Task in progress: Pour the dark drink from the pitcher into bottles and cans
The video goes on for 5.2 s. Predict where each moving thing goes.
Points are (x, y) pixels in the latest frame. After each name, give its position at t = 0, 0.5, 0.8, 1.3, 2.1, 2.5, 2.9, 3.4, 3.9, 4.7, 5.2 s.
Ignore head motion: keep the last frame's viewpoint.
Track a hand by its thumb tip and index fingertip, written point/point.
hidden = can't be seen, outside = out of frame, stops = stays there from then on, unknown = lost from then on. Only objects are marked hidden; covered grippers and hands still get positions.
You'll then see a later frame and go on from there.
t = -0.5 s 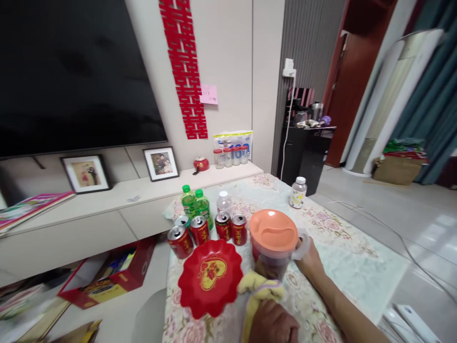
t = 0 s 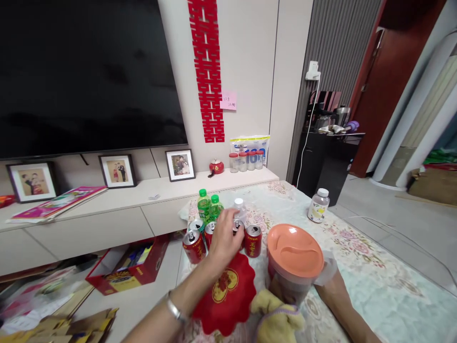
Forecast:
small clear plastic bottle: (240, 214) (245, 214) (246, 202) (227, 280) (228, 280) hidden hidden hidden (233, 278) stops
white bottle cap: (239, 202) (244, 199) (239, 187) (220, 262) (227, 268) (227, 268) (229, 266) (290, 283) (382, 309) (334, 299) hidden
left hand: (238, 226)/(242, 214) (244, 202)/(245, 198) (245, 188)/(239, 181) (227, 271)/(226, 250) (231, 272)/(228, 258) (230, 273)/(233, 262) (234, 273)/(236, 261) unknown

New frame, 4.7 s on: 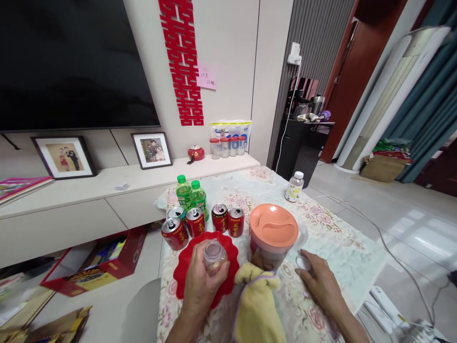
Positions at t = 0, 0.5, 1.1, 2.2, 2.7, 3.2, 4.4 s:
clear pitcher with orange lid: (272, 239) (273, 240) (263, 241) hidden (252, 241) (241, 246) (239, 246)
small clear plastic bottle: (214, 258) (216, 257) (217, 257) (221, 257) stops
white bottle cap: (303, 262) hidden hidden hidden (278, 277) stops
right hand: (300, 267)/(299, 254) (303, 233)/(297, 240) (293, 227)/(302, 244) unknown

